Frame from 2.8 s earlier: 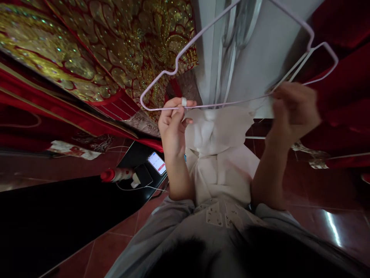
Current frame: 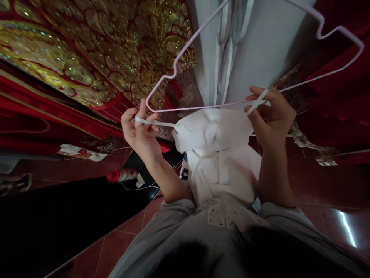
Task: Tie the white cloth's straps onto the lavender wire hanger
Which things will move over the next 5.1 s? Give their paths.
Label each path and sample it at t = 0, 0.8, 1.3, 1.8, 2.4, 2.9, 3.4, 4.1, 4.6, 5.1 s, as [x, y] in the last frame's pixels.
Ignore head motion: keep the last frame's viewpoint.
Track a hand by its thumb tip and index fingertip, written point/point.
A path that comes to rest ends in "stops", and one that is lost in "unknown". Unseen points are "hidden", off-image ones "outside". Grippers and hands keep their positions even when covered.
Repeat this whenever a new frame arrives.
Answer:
lavender wire hanger: [234, 103] [236, 104] [232, 102] [230, 106] [228, 105] [228, 104] [226, 106] [221, 106] [218, 109] [225, 110]
left hand: [148, 118]/[138, 110] [173, 82]/[155, 63] [161, 104]/[169, 107] [155, 102]/[165, 109] [154, 100]/[164, 110] [163, 103]/[169, 107] [117, 100]/[159, 91] [174, 99]/[190, 106] [165, 99]/[182, 112] [165, 98]/[181, 113]
right hand: [246, 108]/[250, 92] [239, 116]/[246, 98] unknown

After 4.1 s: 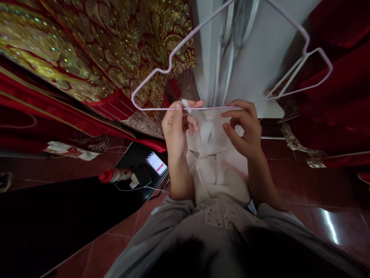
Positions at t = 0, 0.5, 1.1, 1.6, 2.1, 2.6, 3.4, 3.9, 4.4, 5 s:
left hand: [176, 98]/[191, 106] [167, 98]/[183, 112] [167, 97]/[182, 113] [172, 99]/[184, 112] [167, 98]/[162, 88] [185, 97]/[175, 77] [173, 98]/[171, 103] [176, 100]/[172, 104] [189, 111]/[185, 108] [143, 105]/[144, 95]
right hand: [226, 125]/[226, 121] [268, 106]/[264, 101] [331, 77]/[337, 42] [269, 116]/[300, 84] [235, 124]/[252, 89] [232, 126]/[247, 93] [314, 90]/[344, 76] [273, 82]/[299, 45] [213, 121]/[209, 108] [217, 120]/[212, 109]

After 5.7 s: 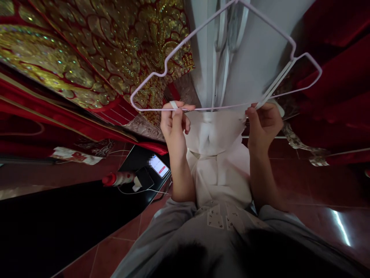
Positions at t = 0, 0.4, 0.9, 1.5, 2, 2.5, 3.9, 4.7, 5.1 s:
left hand: [180, 105]/[181, 107] [178, 106]/[180, 109] [175, 105]/[176, 109] [178, 102]/[178, 108] [167, 110]/[168, 106] [130, 109]/[128, 103] [175, 101]/[179, 104] [171, 100]/[178, 104] [172, 101]/[177, 105]
right hand: [248, 109]/[250, 108] [248, 111]/[250, 111] [252, 104]/[255, 90] [293, 100]/[294, 89] [241, 110]/[229, 110] [244, 111]/[232, 101] [247, 114]/[231, 108] [287, 87]/[285, 74] [287, 73]/[277, 80]

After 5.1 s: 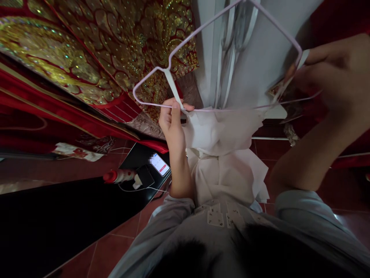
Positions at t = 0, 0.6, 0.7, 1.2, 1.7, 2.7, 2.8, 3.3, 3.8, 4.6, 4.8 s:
lavender wire hanger: [225, 110] [225, 107] [226, 109] [228, 108] [229, 108] [229, 106] [230, 108] [237, 105] [233, 108] [237, 107] [237, 107]
left hand: [176, 99]/[182, 103] [183, 101]/[186, 106] [186, 103]/[188, 106] [166, 112]/[180, 107] [159, 110]/[164, 108] [173, 108]/[176, 109] [173, 108]/[175, 109] [177, 107]/[180, 109] [148, 115]/[145, 108] [167, 79]/[166, 82] [162, 98]/[162, 97]
right hand: [293, 73]/[284, 81] [227, 120]/[221, 108] [221, 121]/[215, 110] [226, 118]/[218, 110] [227, 121]/[219, 110] [283, 86]/[289, 62] [291, 76]/[317, 41] [332, 115]/[330, 97] [239, 119]/[258, 89] [236, 122]/[257, 92] [235, 124]/[261, 91]

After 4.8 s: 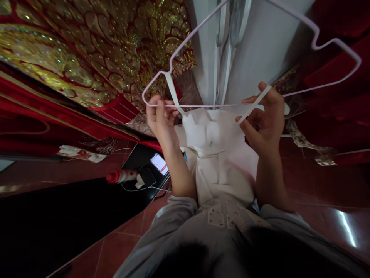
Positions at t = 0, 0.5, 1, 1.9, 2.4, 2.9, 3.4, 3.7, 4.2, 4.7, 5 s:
lavender wire hanger: [234, 105] [232, 102] [231, 103] [231, 106] [226, 105] [224, 104] [224, 103] [224, 104] [224, 103] [230, 103] [229, 102]
left hand: [158, 98]/[158, 97] [160, 100]/[166, 104] [160, 101]/[167, 105] [168, 105]/[174, 108] [118, 111]/[134, 92] [164, 102]/[172, 101] [168, 99]/[177, 110] [164, 100]/[175, 112] [174, 102]/[179, 110] [150, 102]/[142, 91] [176, 79]/[171, 78]
right hand: [233, 122]/[259, 87] [301, 100]/[356, 57] [301, 76]/[330, 52] [225, 122]/[224, 105] [231, 119]/[228, 104] [234, 119]/[232, 104] [274, 96]/[272, 88] [305, 61]/[338, 20] [250, 107]/[258, 88] [248, 108]/[258, 87] [239, 110]/[251, 86]

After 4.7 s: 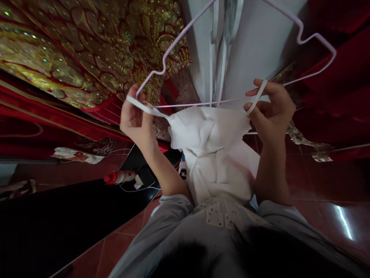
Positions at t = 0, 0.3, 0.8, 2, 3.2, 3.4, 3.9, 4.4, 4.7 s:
lavender wire hanger: [225, 101] [224, 100] [222, 95] [218, 101] [222, 99] [220, 99] [219, 97] [218, 102] [220, 101]
left hand: [144, 102]/[135, 91] [169, 77]/[164, 76] [169, 94]/[174, 99] [167, 97]/[171, 103] [110, 96]/[119, 86] [160, 101]/[165, 99] [172, 95]/[180, 102] stops
right hand: [244, 106]/[253, 84] [235, 108]/[247, 84] [232, 109]/[246, 83] unknown

